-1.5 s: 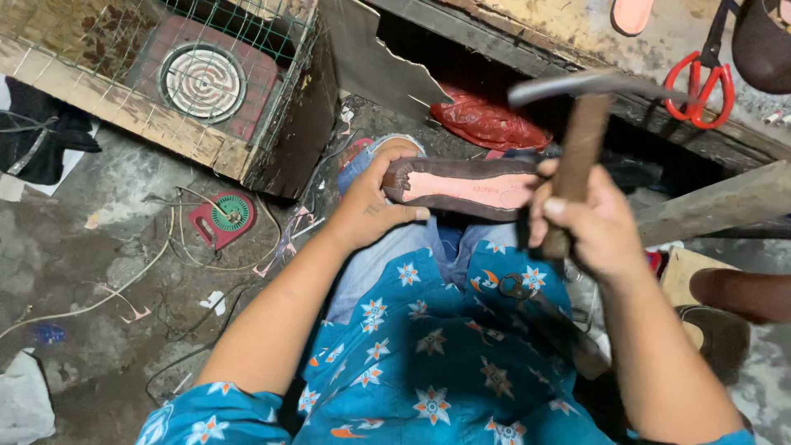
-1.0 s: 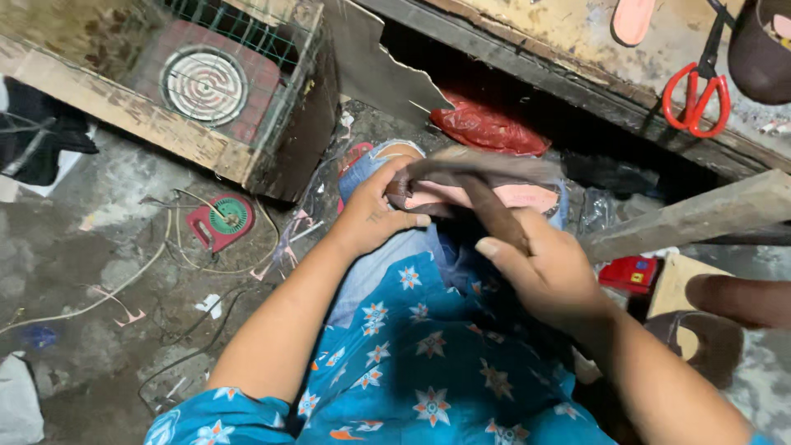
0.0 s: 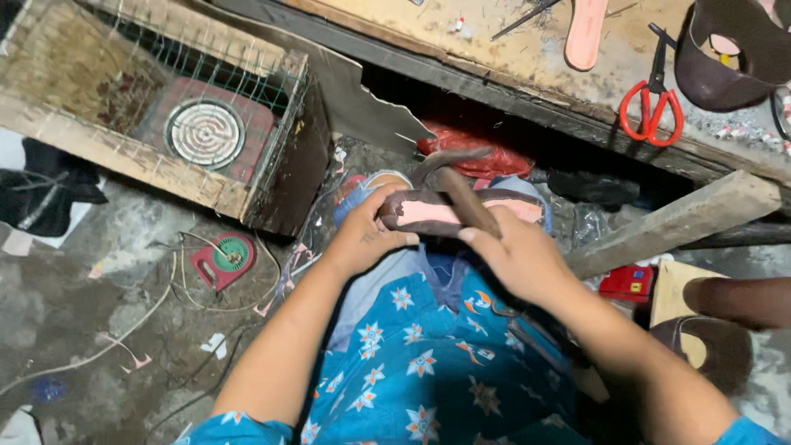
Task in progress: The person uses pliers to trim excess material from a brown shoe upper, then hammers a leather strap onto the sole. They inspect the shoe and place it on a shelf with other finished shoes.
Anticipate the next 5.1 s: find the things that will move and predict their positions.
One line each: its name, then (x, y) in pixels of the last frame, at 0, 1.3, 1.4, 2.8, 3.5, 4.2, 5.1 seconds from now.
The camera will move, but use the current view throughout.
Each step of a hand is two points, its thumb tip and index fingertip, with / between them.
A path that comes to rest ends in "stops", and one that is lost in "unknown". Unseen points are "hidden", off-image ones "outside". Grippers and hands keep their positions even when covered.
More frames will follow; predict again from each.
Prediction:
brown shoe on wooden last: (460, 213) (485, 245) (485, 248) (503, 229) (514, 214) (516, 226) (513, 231)
wooden-handled hammer: (467, 201) (677, 113) stops
metal pincer pliers: hidden (534, 332) (534, 332) (539, 250) (541, 254) (538, 258) (533, 264)
left hand: (414, 241)/(404, 188) (515, 238)/(523, 175) (518, 236)/(527, 179) (524, 231)/(542, 195) (535, 230)/(554, 199) (529, 232)/(544, 205) (528, 237)/(540, 210)
right hand: (469, 237)/(479, 217) (544, 209)/(549, 200) (546, 214)/(552, 204) (537, 252)/(544, 238) (538, 257)/(546, 251) (532, 255)/(541, 247) (525, 264)/(538, 258)

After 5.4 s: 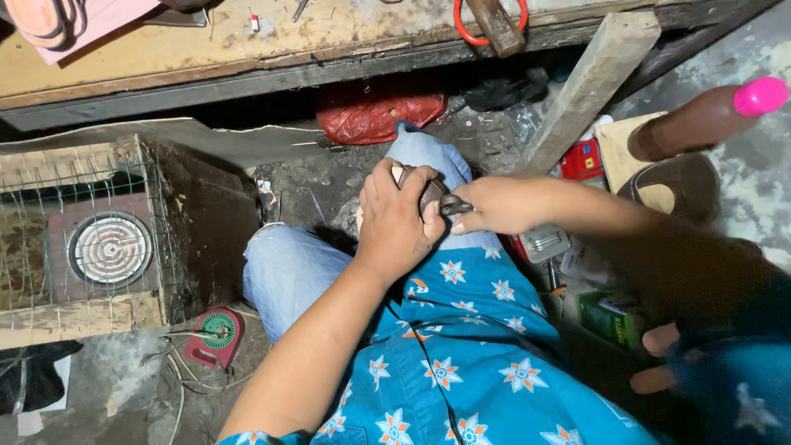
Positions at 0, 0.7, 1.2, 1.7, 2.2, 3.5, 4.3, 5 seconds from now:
brown shoe on wooden last: (418, 203) (410, 200) (399, 217) (353, 219) (339, 223) (337, 230) stops
wooden-handled hammer: (491, 12) (491, 12) (491, 12) (485, 13) (501, 26) (457, 230) (453, 222) (465, 224)
metal pincer pliers: (472, 206) (460, 212) (470, 303) (455, 294) stops
left hand: (434, 207)/(431, 169) (428, 195)/(423, 168) (423, 227)/(401, 151) (406, 223)/(395, 159) (394, 214)/(376, 166) (387, 226)/(366, 183) (387, 228)/(365, 186) (392, 231)/(359, 170)
right hand: (455, 231)/(465, 214) (444, 236)/(455, 209) (467, 320)/(454, 286) (473, 48)/outside (505, 84)/(497, 54) (461, 239)/(481, 218) (465, 230)/(482, 206) (466, 238)/(483, 221)

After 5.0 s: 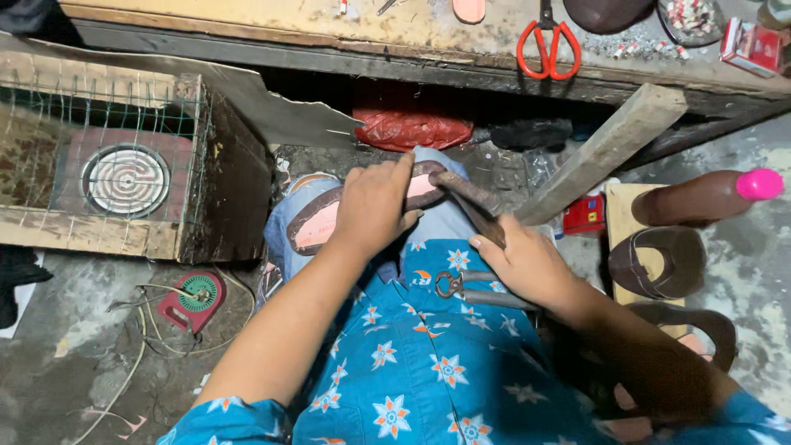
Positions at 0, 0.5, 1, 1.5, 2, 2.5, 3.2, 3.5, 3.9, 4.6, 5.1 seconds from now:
brown shoe on wooden last: (367, 206) (342, 198) (303, 181) (344, 157) (375, 168) (374, 168) (350, 231) (342, 226) (321, 236) (290, 176) (335, 191)
wooden-handled hammer: (489, 227) (482, 229) (476, 230) (430, 166) (435, 171) (436, 165) (436, 167) (449, 161) (420, 189) (426, 156) (449, 122)
left hand: (417, 221)/(405, 156) (383, 202)/(348, 148) (306, 186)/(268, 130) (244, 114)/(294, 97) (280, 104)/(317, 111) (284, 96)/(310, 112) (306, 153)/(365, 177) (313, 161)/(367, 190) (298, 184)/(347, 198) (207, 139)/(288, 121) (260, 144)/(338, 140)

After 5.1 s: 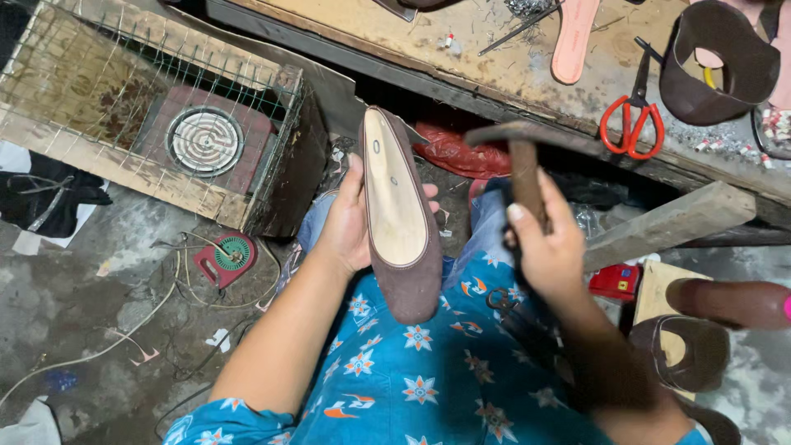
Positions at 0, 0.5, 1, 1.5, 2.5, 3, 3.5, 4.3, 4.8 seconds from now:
brown shoe on wooden last: (400, 213) (399, 209) (413, 179) (464, 175) (413, 167) (427, 183) (429, 185) (443, 187) (436, 187)
wooden-handled hammer: (526, 185) (637, 106) (635, 101) (640, 107) stops
left hand: (348, 156)/(415, 167) (354, 159)/(414, 174) (416, 173)/(413, 151) (450, 190)/(439, 131) (362, 151)/(435, 157) (376, 162)/(452, 176) (380, 161)/(453, 173) (388, 153)/(406, 123) (408, 156)/(413, 142)
right hand: (516, 216)/(533, 178) (630, 128)/(652, 90) (624, 127)/(650, 96) (531, 175)/(468, 170) (483, 218)/(475, 196) (480, 215)/(468, 203) (482, 214)/(469, 200) (523, 211)/(474, 220) (494, 211)/(469, 224)

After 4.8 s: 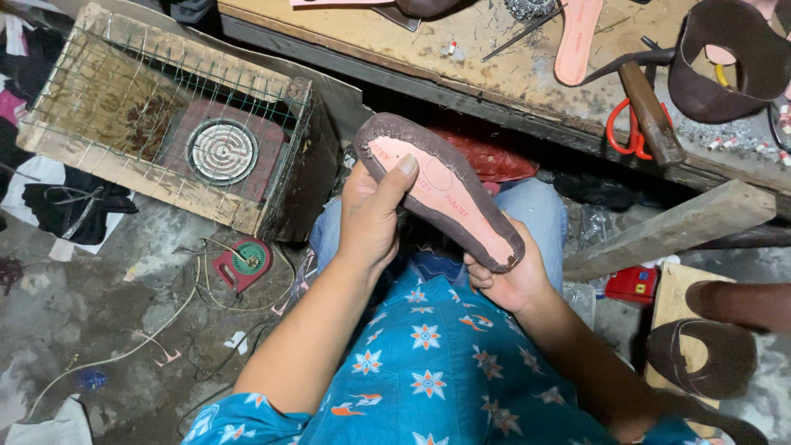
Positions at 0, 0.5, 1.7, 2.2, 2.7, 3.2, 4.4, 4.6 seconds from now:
brown shoe on wooden last: (439, 192) (412, 169) (352, 178) (378, 191) (381, 192) (373, 187) (356, 172) (397, 181)
metal pincer pliers: hidden hidden (414, 248) (410, 248) (416, 252) (406, 243) (517, 78) (517, 78)
left hand: (408, 162)/(413, 148) (392, 157)/(385, 126) (303, 121)/(351, 129) (358, 159)/(392, 170) (371, 169)/(399, 178) (357, 156)/(385, 168) (374, 195)/(351, 146) (404, 216)/(387, 152)
right hand: (499, 214)/(474, 227) (507, 211)/(454, 231) (423, 261)/(399, 239) (409, 244)/(386, 238) (415, 253)/(394, 249) (391, 237)/(384, 249) (433, 146)/(444, 79) (412, 201)/(408, 142)

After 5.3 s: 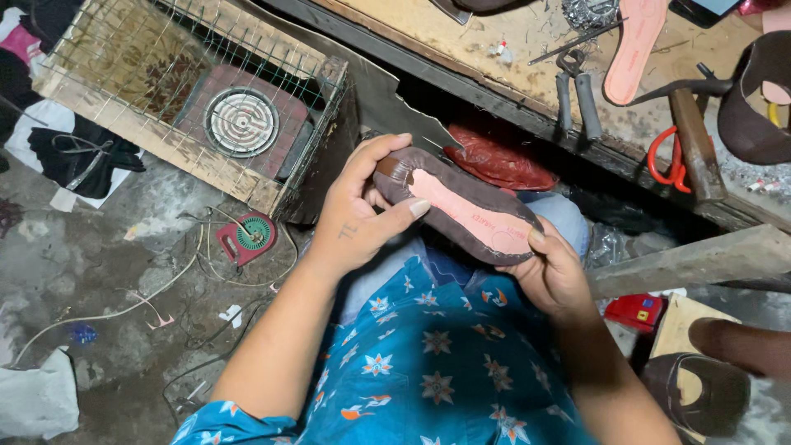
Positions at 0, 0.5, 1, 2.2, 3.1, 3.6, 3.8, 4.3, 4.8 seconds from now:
brown shoe on wooden last: (457, 208) (456, 214) (451, 209) (453, 218) (409, 219) (424, 200) (421, 210) (394, 234) (387, 230)
left hand: (420, 209)/(407, 141) (409, 217)/(408, 160) (417, 210)/(394, 123) (407, 195)/(395, 141) (428, 196)/(445, 200) (414, 229)/(386, 159) (413, 236)/(385, 169) (412, 243)/(368, 199) (399, 250)/(361, 200)
right hand: (537, 228)/(507, 206) (534, 241)/(514, 211) (527, 254)/(487, 235) (523, 258)/(485, 247) (505, 211)/(511, 155) (440, 252)/(439, 193) (439, 260)/(436, 201) (408, 259)/(398, 225) (462, 237)/(456, 225)

